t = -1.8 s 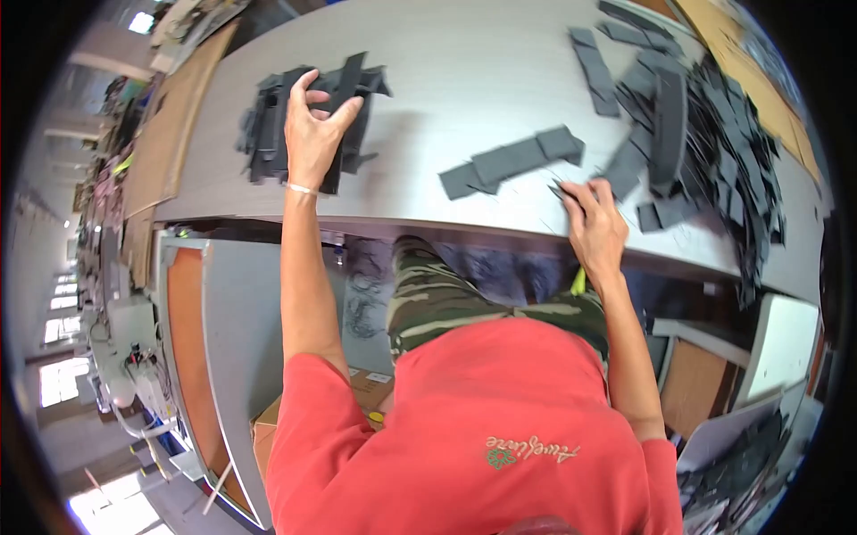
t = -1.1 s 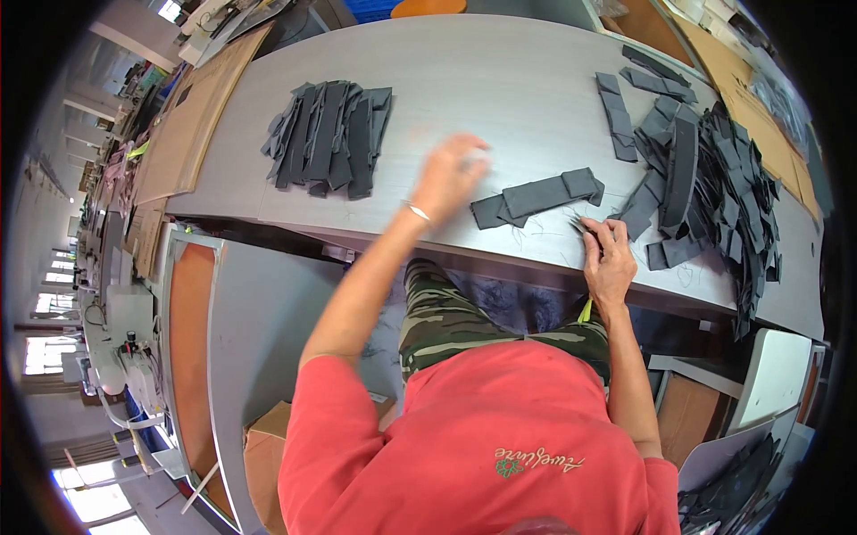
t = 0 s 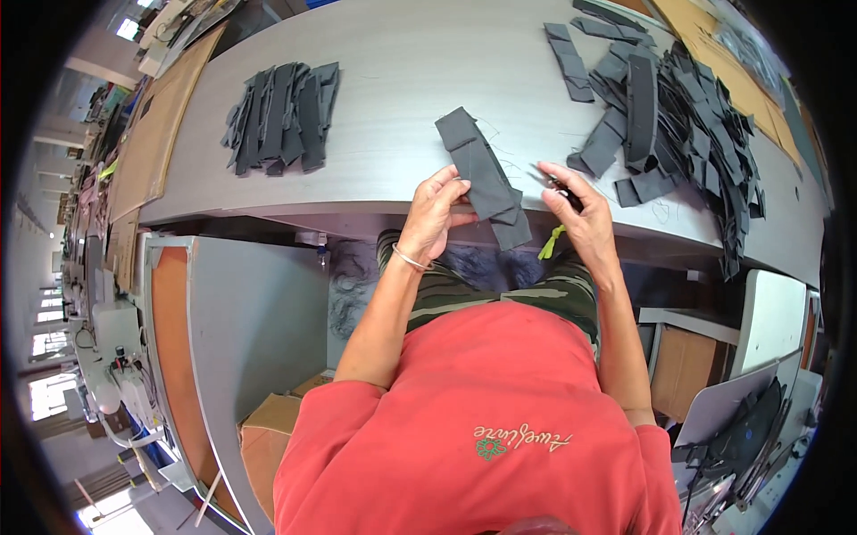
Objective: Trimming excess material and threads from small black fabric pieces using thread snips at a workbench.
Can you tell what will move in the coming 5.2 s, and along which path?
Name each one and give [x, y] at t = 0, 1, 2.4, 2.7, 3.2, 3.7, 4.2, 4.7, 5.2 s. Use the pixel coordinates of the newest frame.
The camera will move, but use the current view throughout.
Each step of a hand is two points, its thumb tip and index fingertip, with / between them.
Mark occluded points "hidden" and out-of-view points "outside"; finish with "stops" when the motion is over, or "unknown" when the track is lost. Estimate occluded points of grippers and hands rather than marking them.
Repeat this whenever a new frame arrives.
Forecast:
black sewn fabric strip with end tabs: [482, 174] [474, 169] [495, 234] [542, 147] [489, 153] [474, 146] [492, 154] [499, 167] [522, 205]
thread snips with neon yellow ribbon: [562, 191] [530, 224] [582, 174] [579, 187] [561, 202] [547, 205] [530, 207] [542, 208] [593, 163]
left hand: [468, 182]/[473, 176] [459, 182]/[487, 163] [481, 186]/[525, 233] [467, 166]/[513, 154] [516, 200]/[524, 154] [489, 176]/[498, 169] [506, 196]/[513, 184] [520, 209]/[520, 187] [514, 226]/[517, 206]
right hand: [543, 195]/[542, 167] [507, 239]/[508, 204] [569, 180]/[572, 159] [551, 188]/[555, 183] [535, 210]/[538, 206] [534, 210]/[533, 184] [522, 207]/[514, 193] [534, 209]/[527, 182] [575, 165]/[575, 187]

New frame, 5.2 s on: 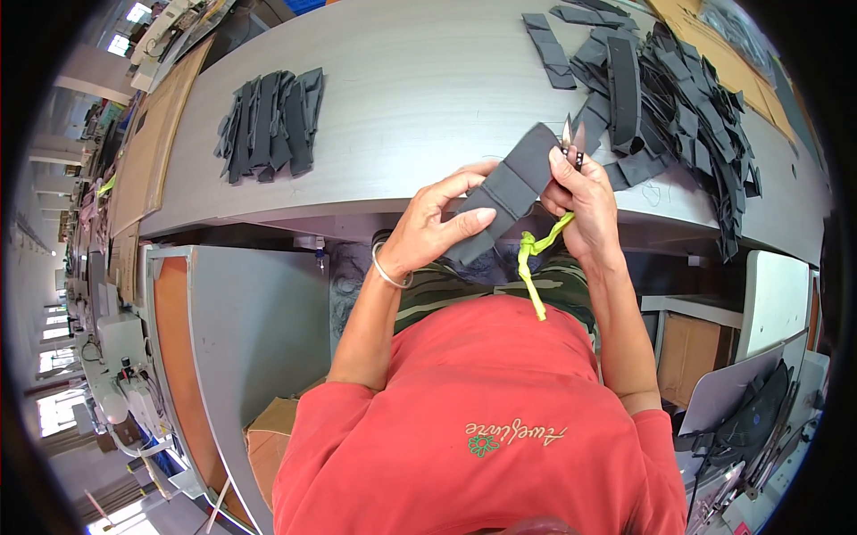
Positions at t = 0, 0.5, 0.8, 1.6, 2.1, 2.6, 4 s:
black sewn fabric strip with end tabs: [503, 194] [481, 190] [490, 195] [487, 201] [485, 203] [475, 138] [468, 174]
thread snips with neon yellow ribbon: [572, 146] [532, 190] [526, 203] [526, 203] [514, 193] [546, 183] [527, 193]
left hand: [494, 215]/[497, 194] [477, 191]/[479, 178] [485, 201]/[488, 183] [481, 203]/[483, 195] [487, 216]/[479, 200] [473, 193]/[472, 179] [499, 198]/[501, 201]
right hand: [553, 149]/[555, 172] [525, 196]/[523, 176] [525, 209]/[521, 193] [525, 210]/[522, 197] [514, 200]/[517, 189] [529, 192]/[524, 170] [509, 196]/[511, 191]

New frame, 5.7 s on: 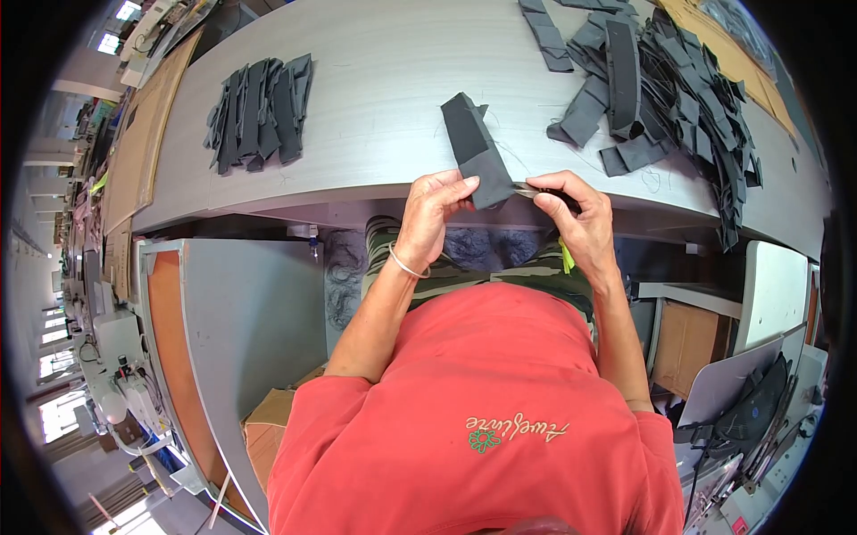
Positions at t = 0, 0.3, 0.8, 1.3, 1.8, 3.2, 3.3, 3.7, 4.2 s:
black sewn fabric strip with end tabs: [475, 148] [475, 149] [489, 162] [475, 232] stops
thread snips with neon yellow ribbon: [546, 195] [535, 196] [543, 201] [536, 173] [511, 163] [527, 171] stops
left hand: [472, 177]/[473, 193] [470, 179]/[470, 196] [475, 176]/[483, 197] [488, 178]/[498, 170] [471, 164]/[500, 167] [460, 157]/[486, 171] [459, 157]/[487, 171] unknown
right hand: [537, 196]/[532, 182] [535, 199]/[533, 188] [535, 202]/[520, 181] [515, 182]/[509, 158] [520, 166]/[506, 150] [537, 175]/[526, 163] stops

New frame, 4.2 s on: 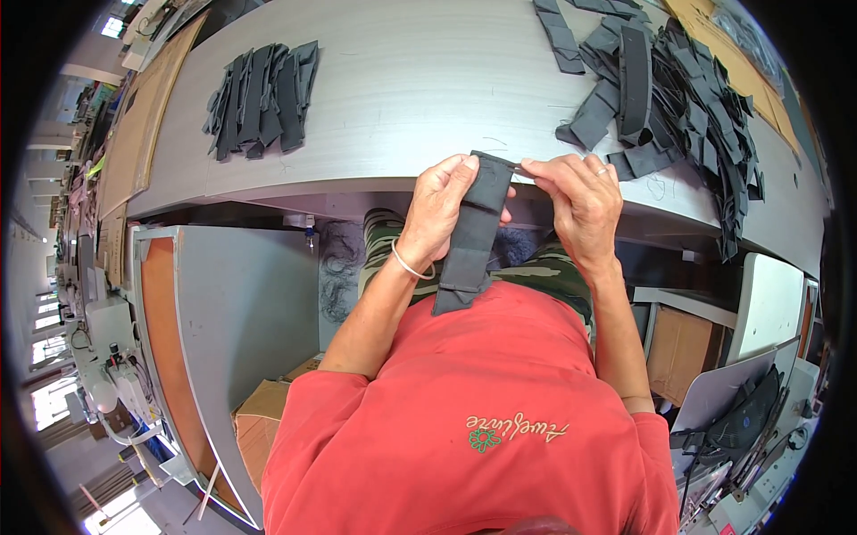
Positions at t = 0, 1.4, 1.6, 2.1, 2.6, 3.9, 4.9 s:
black sewn fabric strip with end tabs: [474, 230] [473, 227] [474, 228] [477, 231] [483, 219] [466, 155] [463, 162]
thread snips with neon yellow ribbon: [532, 173] [524, 192] [502, 209] [496, 197] [574, 160] [488, 235] [537, 194]
left hand: [472, 156]/[496, 171] [455, 155]/[465, 164] [458, 155]/[463, 168] [464, 158]/[462, 173] [487, 217]/[503, 188] [454, 162]/[449, 137] [449, 158]/[439, 128]
right hand: [543, 177]/[532, 166] [524, 196]/[521, 185] [504, 215]/[503, 201] [493, 200]/[495, 185] [542, 167]/[549, 158] [506, 229]/[489, 217] [523, 206]/[522, 178]

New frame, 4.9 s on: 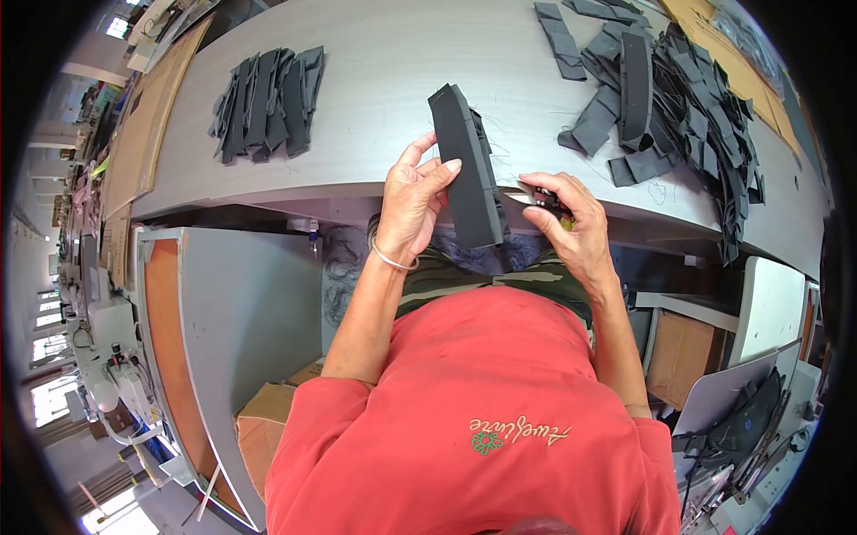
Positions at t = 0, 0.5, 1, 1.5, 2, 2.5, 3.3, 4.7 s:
black sewn fabric strip with end tabs: [467, 167] [470, 169] [472, 170] [461, 178] [448, 155] [449, 152] [453, 145] [474, 150]
thread snips with neon yellow ribbon: [540, 199] [517, 198] [515, 198] [522, 197] [531, 194] [521, 191] [529, 190] [550, 181]
left hand: [453, 163]/[443, 134] [462, 167]/[446, 134] [465, 167]/[449, 135] [472, 168]/[451, 145] [467, 167]/[434, 124] [482, 179]/[419, 118] [485, 171]/[423, 105] [495, 190]/[441, 110]
right hand: [525, 211]/[525, 183] [524, 207]/[517, 189] [522, 207]/[517, 191] [521, 204]/[518, 188] [532, 200]/[530, 184] [526, 200]/[526, 184] [505, 197]/[515, 185] [525, 179]/[529, 160]

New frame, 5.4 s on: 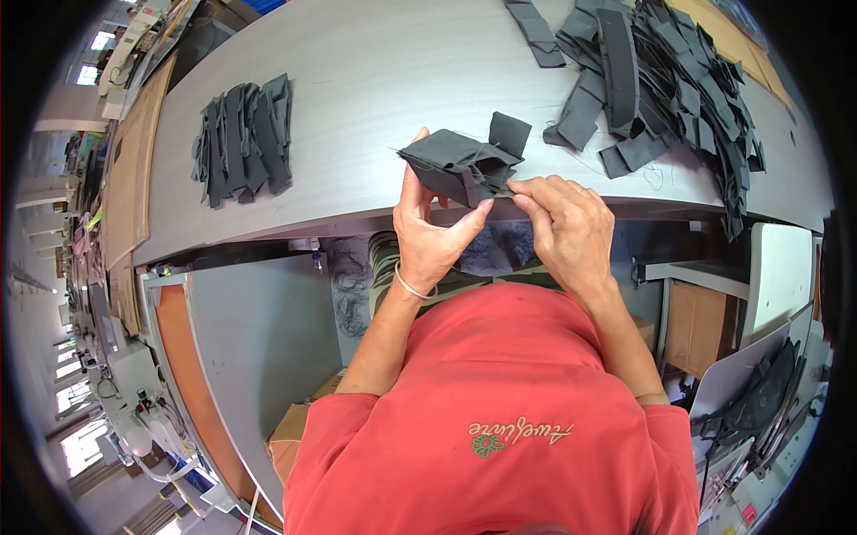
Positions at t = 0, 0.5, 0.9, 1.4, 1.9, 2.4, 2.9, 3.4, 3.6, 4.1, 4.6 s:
black sewn fabric strip with end tabs: [458, 165] [474, 162] [484, 161] [498, 155] [510, 139] [519, 140] [505, 148] [502, 162] [499, 162] [508, 165] [506, 166]
thread snips with neon yellow ribbon: [509, 191] [516, 193] [522, 191] [536, 188] [555, 178] [559, 172] [548, 184] [570, 196] [569, 193] [546, 196] [539, 192]
left hand: [486, 205]/[419, 132] [497, 205]/[456, 150] [501, 203]/[442, 133] [518, 198]/[487, 135] [534, 185]/[490, 99] [540, 184]/[499, 105] [529, 191]/[487, 110] [525, 200]/[485, 125] [521, 198]/[481, 126] [528, 203]/[485, 130] [528, 204]/[485, 133]
right hand: [519, 198]/[518, 191] [530, 199]/[533, 194] [530, 196]/[535, 193] [545, 192]/[547, 184] [559, 187]/[563, 180] [564, 184]/[569, 178] [540, 192]/[536, 170] [555, 195]/[552, 189] [563, 196]/[562, 183] [556, 201]/[560, 200] [548, 198]/[553, 195]

